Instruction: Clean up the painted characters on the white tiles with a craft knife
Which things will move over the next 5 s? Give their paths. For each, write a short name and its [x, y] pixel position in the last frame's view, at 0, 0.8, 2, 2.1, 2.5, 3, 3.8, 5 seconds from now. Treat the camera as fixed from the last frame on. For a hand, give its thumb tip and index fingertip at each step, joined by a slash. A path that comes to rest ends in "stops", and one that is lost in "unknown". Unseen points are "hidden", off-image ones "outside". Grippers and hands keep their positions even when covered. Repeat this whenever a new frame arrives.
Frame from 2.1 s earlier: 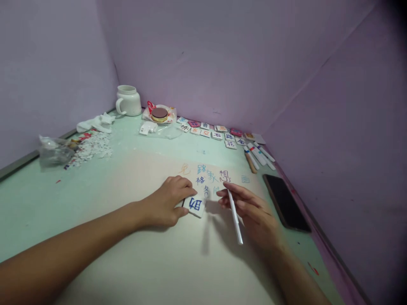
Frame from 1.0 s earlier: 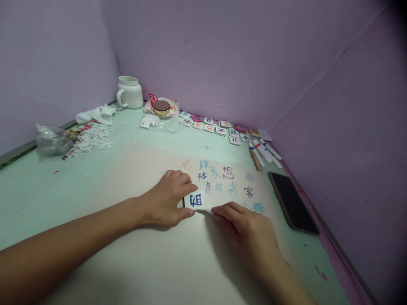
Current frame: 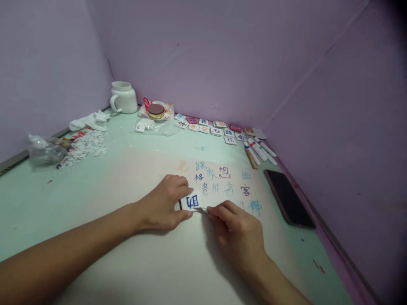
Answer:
silver craft knife: [207, 213] [207, 207] [207, 208] [206, 208] [207, 209] [224, 203] [235, 220] [231, 218]
left hand: [190, 212]/[193, 201] [188, 211]/[194, 201] [191, 212]/[191, 204] [191, 212]/[191, 204] [190, 212]/[191, 203] [188, 213]/[195, 200] [180, 210]/[197, 196] [181, 210]/[195, 202]
right hand: [217, 212]/[207, 212] [216, 208]/[208, 210] [218, 207]/[209, 211] [217, 207]/[209, 212] [216, 211]/[208, 211] [228, 205]/[222, 205] [208, 213]/[210, 214] [211, 215]/[207, 219]

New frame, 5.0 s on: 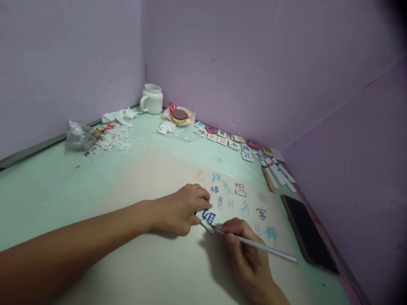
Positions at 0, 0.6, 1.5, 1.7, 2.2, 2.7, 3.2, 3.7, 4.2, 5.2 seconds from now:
silver craft knife: [253, 243] [251, 248] [253, 252] [257, 248] [266, 253] [262, 246] [268, 234] [238, 237] [225, 231] [223, 229]
left hand: [196, 221]/[211, 215] [196, 221]/[211, 216] [197, 219]/[212, 215] [197, 220]/[212, 215] [197, 222]/[211, 211] [201, 228]/[211, 211] [199, 232]/[209, 212] [203, 230]/[211, 210] stops
right hand: [229, 234]/[225, 238] [227, 236]/[220, 238] [226, 239]/[221, 240] [233, 239]/[228, 243] [239, 231]/[232, 225] [237, 234]/[230, 225] [267, 225]/[250, 213] [237, 235]/[226, 230] [233, 231]/[225, 229] [230, 232]/[222, 230]

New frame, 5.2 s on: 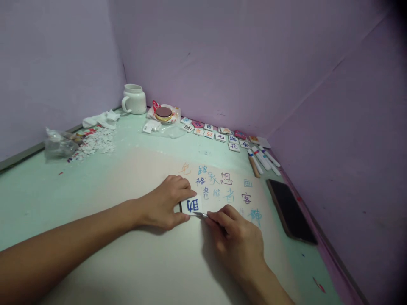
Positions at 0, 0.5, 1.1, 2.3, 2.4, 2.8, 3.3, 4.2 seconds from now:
silver craft knife: [207, 216] [208, 215] [217, 210] [242, 216] [238, 216] [239, 221] [233, 222] [239, 223]
right hand: [213, 217]/[207, 217] [214, 217]/[208, 218] [223, 213]/[214, 210] [221, 211]/[216, 213] [222, 210]/[215, 211] [217, 215]/[210, 217] [211, 217]/[204, 219] [216, 219]/[209, 221]

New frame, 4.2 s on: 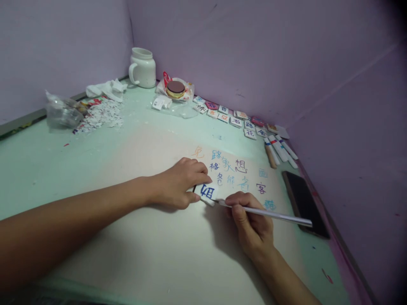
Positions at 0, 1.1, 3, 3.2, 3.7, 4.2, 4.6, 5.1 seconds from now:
silver craft knife: [262, 213] [257, 209] [267, 203] [266, 202] [265, 202] [265, 202] [263, 206] [256, 201]
white tile with painted blue and orange characters: [207, 193] [206, 192] hidden [189, 155] [175, 156] [190, 145] [176, 170] [181, 170]
right hand: [233, 205]/[226, 207] [228, 204]/[221, 206] [244, 189]/[236, 183] [244, 188]/[235, 182] [241, 188]/[234, 184] [243, 189]/[234, 183] [248, 186]/[236, 181] [248, 193]/[243, 178]

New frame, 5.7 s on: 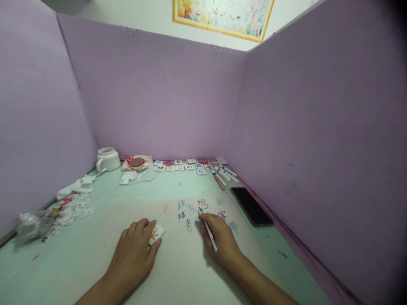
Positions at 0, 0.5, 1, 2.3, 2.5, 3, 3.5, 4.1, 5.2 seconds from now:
silver craft knife: [208, 229] [208, 231] [208, 231] [191, 238] [175, 259] [131, 272] stops
white tile with painted blue and orange characters: [156, 233] [156, 240] hidden [167, 242] [166, 235] [176, 230] [174, 235] [175, 232] [168, 236]
right hand: [206, 229]/[198, 218] [206, 231]/[197, 221] [206, 231]/[198, 221] [193, 237]/[179, 222] [192, 236]/[177, 225] [179, 236]/[184, 223] [175, 243]/[178, 233] [175, 237]/[181, 228] [177, 234]/[180, 225]

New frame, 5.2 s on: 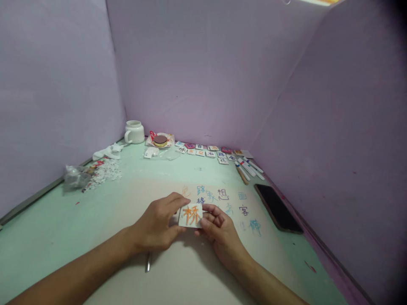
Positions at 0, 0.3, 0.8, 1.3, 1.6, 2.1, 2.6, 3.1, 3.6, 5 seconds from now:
silver craft knife: [148, 261] [148, 261] [162, 217] [240, 205] [244, 206] [235, 207] [236, 207] [240, 209] [240, 227] [240, 235]
white tile with painted blue and orange characters: [191, 215] [153, 166] [158, 173] [196, 226] [167, 161] [195, 229] stops
left hand: [184, 223]/[192, 201] [155, 177]/[149, 161] [158, 183]/[154, 166] [194, 224]/[195, 225] [174, 165]/[172, 165] [187, 239]/[189, 212] [191, 241]/[195, 222] [186, 239]/[193, 221] [191, 243]/[195, 225] [191, 242]/[195, 226]
right hand: [202, 216]/[202, 208] [174, 234]/[175, 234] [172, 227]/[170, 229] [238, 202]/[241, 206] [240, 201]/[242, 206] [233, 207]/[237, 212] [235, 205]/[232, 200] [231, 214]/[237, 207] [245, 225]/[225, 209] [222, 231]/[217, 226]

